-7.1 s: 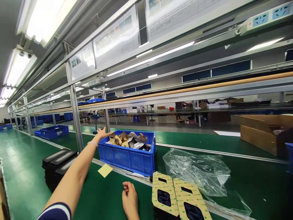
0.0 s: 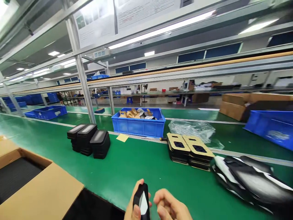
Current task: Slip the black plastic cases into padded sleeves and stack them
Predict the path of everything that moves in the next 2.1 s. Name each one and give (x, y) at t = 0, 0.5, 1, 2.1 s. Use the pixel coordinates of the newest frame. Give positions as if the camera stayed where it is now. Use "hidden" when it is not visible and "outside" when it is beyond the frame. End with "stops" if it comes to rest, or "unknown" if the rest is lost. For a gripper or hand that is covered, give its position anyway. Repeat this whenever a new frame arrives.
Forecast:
black foam insert: hidden (147, 194) (137, 191) (137, 192)
black and white liner sheet: hidden (152, 196) (142, 184) hidden

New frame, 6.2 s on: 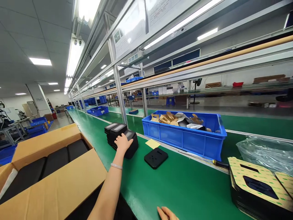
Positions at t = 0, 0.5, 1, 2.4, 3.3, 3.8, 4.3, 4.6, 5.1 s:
black foam insert: (128, 136) (140, 160) outside outside outside outside outside outside outside

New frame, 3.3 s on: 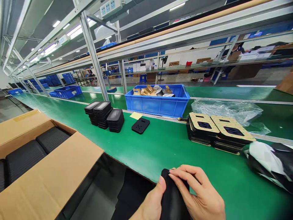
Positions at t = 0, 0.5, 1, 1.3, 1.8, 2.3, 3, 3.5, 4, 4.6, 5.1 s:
black foam insert: (172, 197) (170, 192) (168, 188) (167, 194) (158, 193) (160, 172) (155, 169) (156, 170) (158, 169) (150, 173) (155, 168)

